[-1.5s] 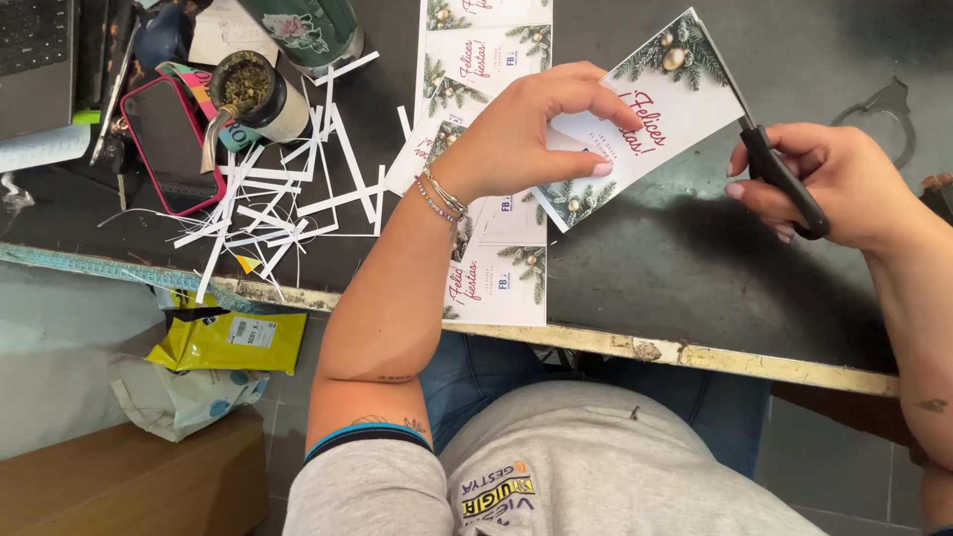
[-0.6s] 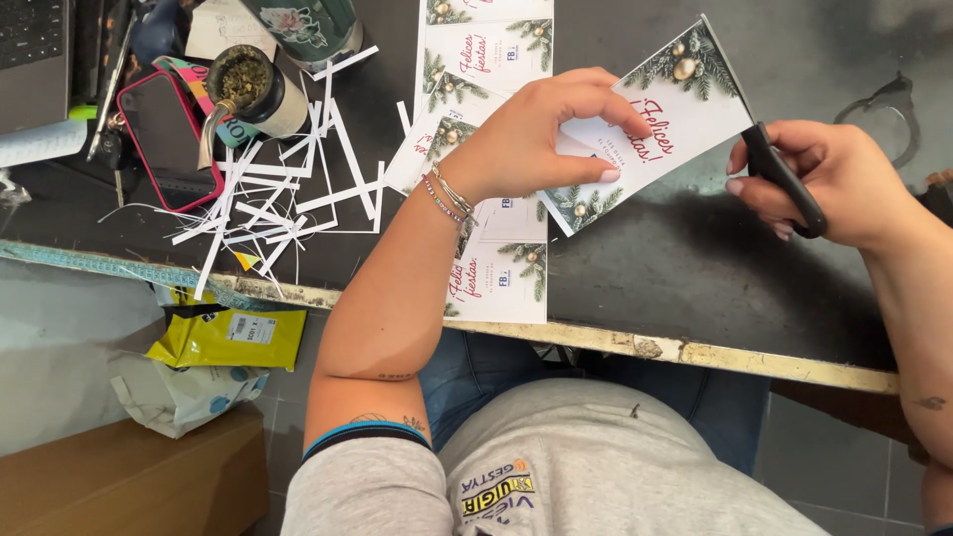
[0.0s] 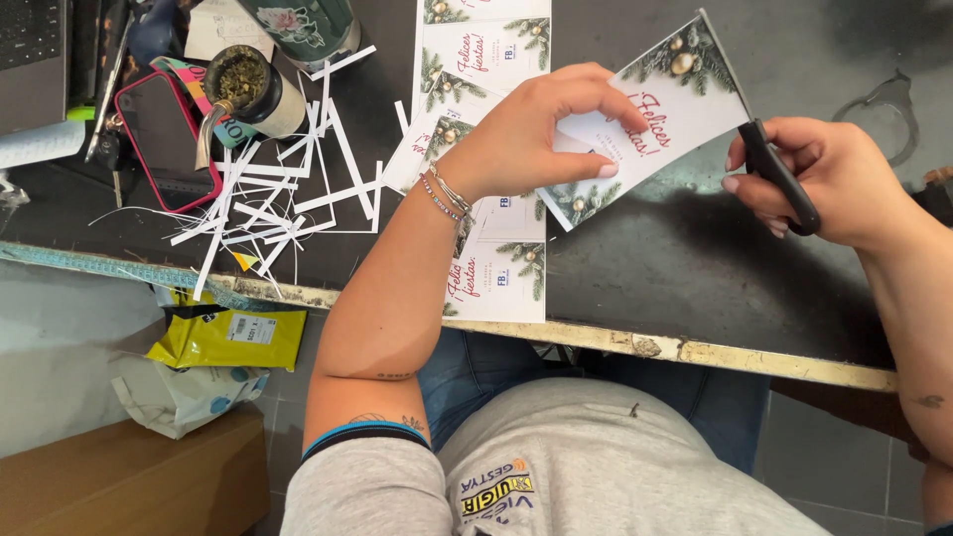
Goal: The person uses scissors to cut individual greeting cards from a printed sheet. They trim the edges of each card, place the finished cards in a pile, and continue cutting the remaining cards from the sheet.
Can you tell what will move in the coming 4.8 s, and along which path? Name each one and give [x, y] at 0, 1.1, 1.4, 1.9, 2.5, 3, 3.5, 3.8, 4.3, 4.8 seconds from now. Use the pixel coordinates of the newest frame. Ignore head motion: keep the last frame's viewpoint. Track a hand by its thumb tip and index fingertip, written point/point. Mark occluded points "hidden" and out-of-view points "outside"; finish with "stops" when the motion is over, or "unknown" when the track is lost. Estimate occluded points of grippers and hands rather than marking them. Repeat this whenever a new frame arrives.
black-handled scissors: [756, 143] [817, 99] [776, 136] [738, 167] [775, 158] [778, 161] [779, 157] [753, 151] [724, 154] [722, 154]
Felices fiestas greeting card: [637, 127] [711, 36] [682, 63] [630, 120] [661, 167] [661, 168] [666, 164] [643, 127] [625, 41] [626, 39]
left hand: [608, 168]/[638, 130] [618, 105]/[591, 18] [669, 161]/[690, 160] [669, 159]/[674, 209] [700, 205]/[701, 240] [704, 208]/[704, 238] [702, 199]/[705, 236] [672, 173]/[679, 163] [623, 101]/[582, 50] [621, 98]/[608, 23]
right hand: [729, 189]/[738, 176] [761, 136]/[785, 129] [722, 166]/[744, 160] [694, 209]/[702, 190] [711, 202]/[730, 176] [712, 198]/[734, 183] [713, 197]/[730, 179] [714, 194]/[726, 181] [698, 203]/[702, 188] [695, 202]/[696, 187]

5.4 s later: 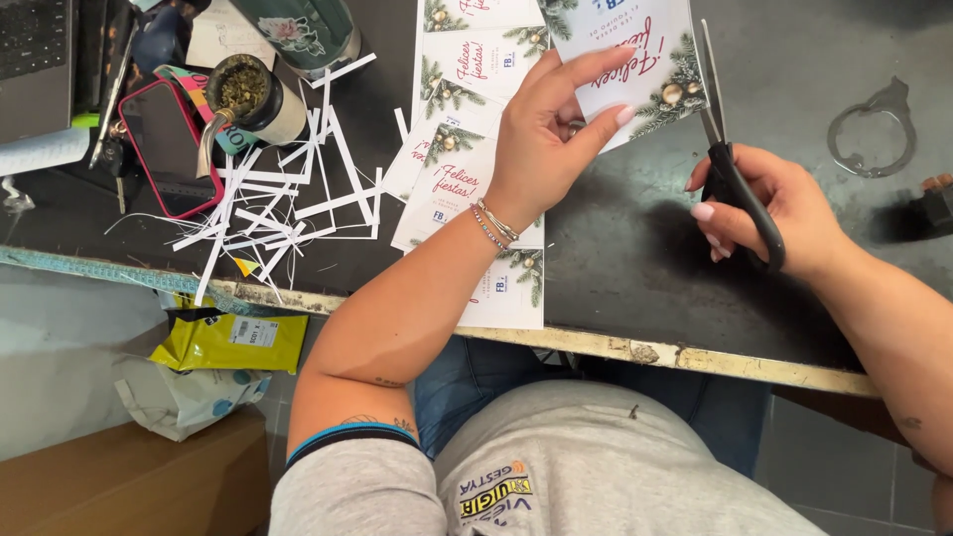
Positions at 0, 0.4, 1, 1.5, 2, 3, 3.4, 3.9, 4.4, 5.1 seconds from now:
black-handled scissors: [722, 159] [724, 158] [724, 157] [725, 156] [724, 157] [723, 157] [722, 155] [741, 155] [748, 174] [746, 175]
Felices fiestas greeting card: [625, 48] [626, 52] [628, 54] [630, 55] [632, 58] [635, 61] [634, 61] [666, 81] [672, 92] [673, 92]
left hand: [622, 112]/[620, 54] [627, 116]/[626, 59] [628, 116]/[629, 60] [629, 117]/[631, 59] [629, 118]/[629, 57] [630, 118]/[628, 55] [630, 116]/[627, 53] [656, 150]/[660, 88] [660, 160]/[668, 98] [659, 161]/[666, 97]
right hand: [696, 209]/[696, 194] [696, 207]/[698, 194] [697, 208]/[698, 192] [696, 205]/[700, 193] [695, 201]/[703, 195] [691, 202]/[704, 196] [687, 203]/[703, 197] [703, 195]/[711, 190] [702, 195]/[714, 182] [695, 192]/[711, 180]

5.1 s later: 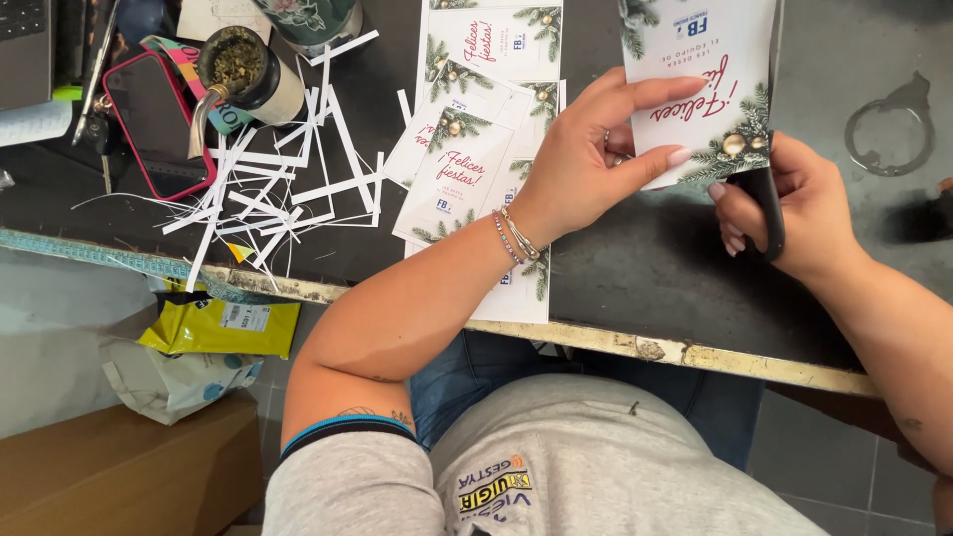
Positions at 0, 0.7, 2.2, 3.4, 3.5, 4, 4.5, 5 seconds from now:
black-handled scissors: [767, 170] [776, 149] [787, 147] [782, 140] [783, 139] [796, 133] [794, 129] [790, 128]
Felices fiestas greeting card: [700, 79] [708, 88] [722, 101] [720, 99] [719, 97] [731, 112] stops
left hand: [680, 153]/[692, 84] [684, 162]/[700, 100] [691, 187]/[715, 118] [692, 190]/[714, 122] [692, 189]/[716, 122] [697, 200]/[725, 136] stops
right hand: [713, 186]/[730, 174] [723, 188]/[741, 179] [725, 190]/[737, 167] [721, 202]/[732, 165] [728, 206]/[728, 161] [730, 192]/[738, 158] [727, 187]/[735, 148] [722, 185]/[733, 149]

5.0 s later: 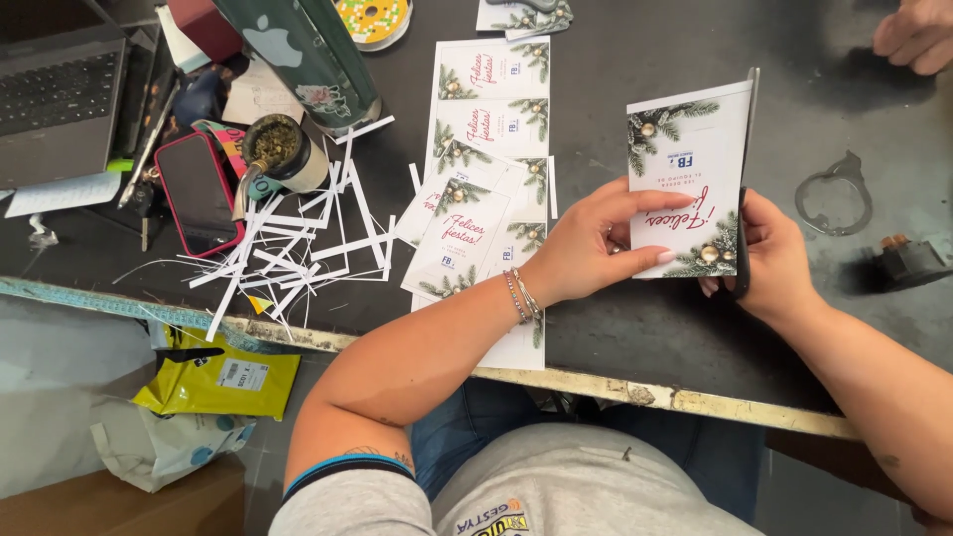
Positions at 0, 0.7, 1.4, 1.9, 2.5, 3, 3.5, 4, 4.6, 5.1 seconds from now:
black-handled scissors: [742, 198] [733, 201] [730, 211] [729, 211] [726, 213] stops
Felices fiestas greeting card: [686, 185] [627, 168] [615, 185] [615, 186] [613, 188] [611, 189] [612, 188] [611, 188] [612, 195] [613, 195]
left hand: [663, 254]/[681, 201] [624, 193]/[629, 156] [600, 216]/[629, 176] [602, 217]/[630, 179] [597, 219]/[628, 180] [599, 220]/[628, 183] [597, 221]/[629, 180] [596, 220]/[627, 183] [601, 224]/[633, 188] [600, 225]/[634, 187]
right hand: [691, 245]/[698, 215] [708, 243]/[712, 227] [720, 256]/[711, 240] [719, 258]/[707, 238] [716, 257]/[710, 244] [712, 256]/[709, 246] stops

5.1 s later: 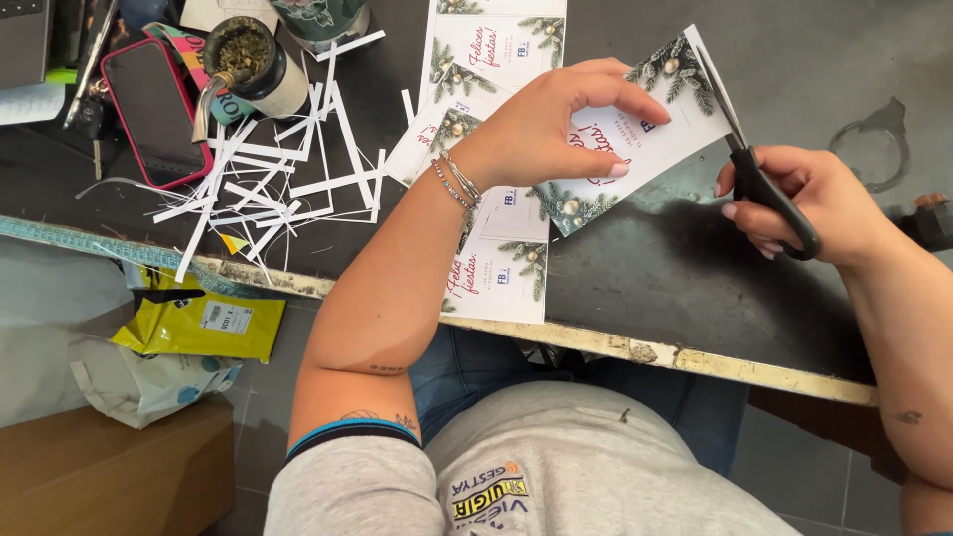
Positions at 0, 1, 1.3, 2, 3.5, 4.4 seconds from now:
Felices fiestas greeting card: [636, 132] [632, 132] [633, 131] [639, 150] [641, 155] [636, 140]
left hand: [617, 168]/[662, 124] [615, 169]/[660, 124] [618, 169]/[660, 127] [621, 186]/[667, 145] [624, 193]/[669, 151] [615, 176]/[660, 128]

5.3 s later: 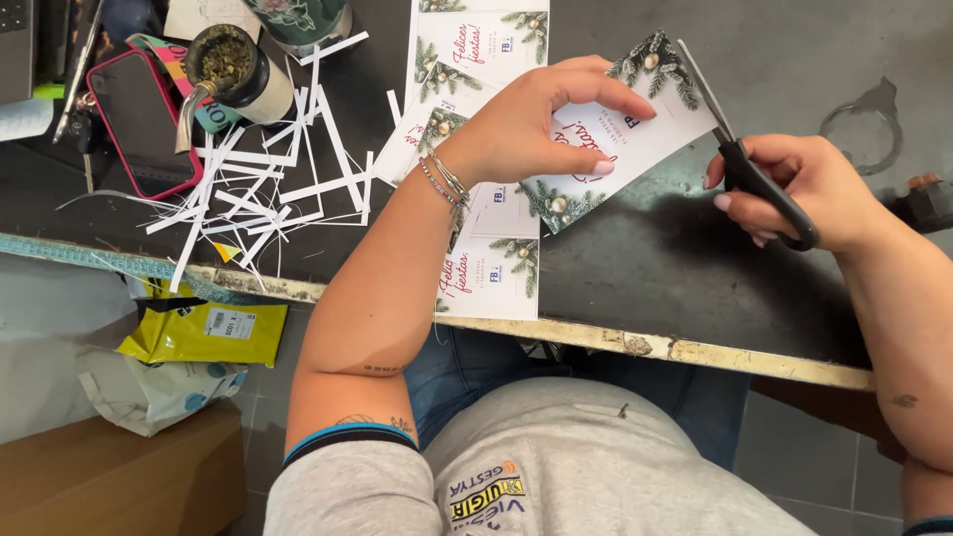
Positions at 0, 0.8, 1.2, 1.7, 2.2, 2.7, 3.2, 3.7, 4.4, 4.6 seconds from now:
black-handled scissors: [737, 156] [734, 153] [777, 108] [755, 127] [838, 84] [833, 66] [813, 74] [773, 127] [855, 54] [832, 24]
Felices fiestas greeting card: [618, 134] [621, 136] [634, 191] [649, 228] [692, 134] [670, 87] [649, 123] [653, 136] [722, 52] [698, 42]
left hand: [603, 167]/[646, 116] [603, 171]/[647, 120] [617, 217]/[659, 169] [633, 247]/[675, 216] [635, 178]/[655, 161] [608, 89]/[619, 59] [614, 92]/[616, 67] [620, 80]/[629, 58] outside outside
right hand: [721, 203]/[715, 192] [712, 198]/[713, 191] [724, 177]/[733, 132] [706, 197]/[717, 155] [758, 121]/[800, 83] [750, 123]/[785, 100] [736, 129]/[778, 102] [716, 160]/[739, 125] [781, 97]/[805, 77] [758, 73]/[784, 53]

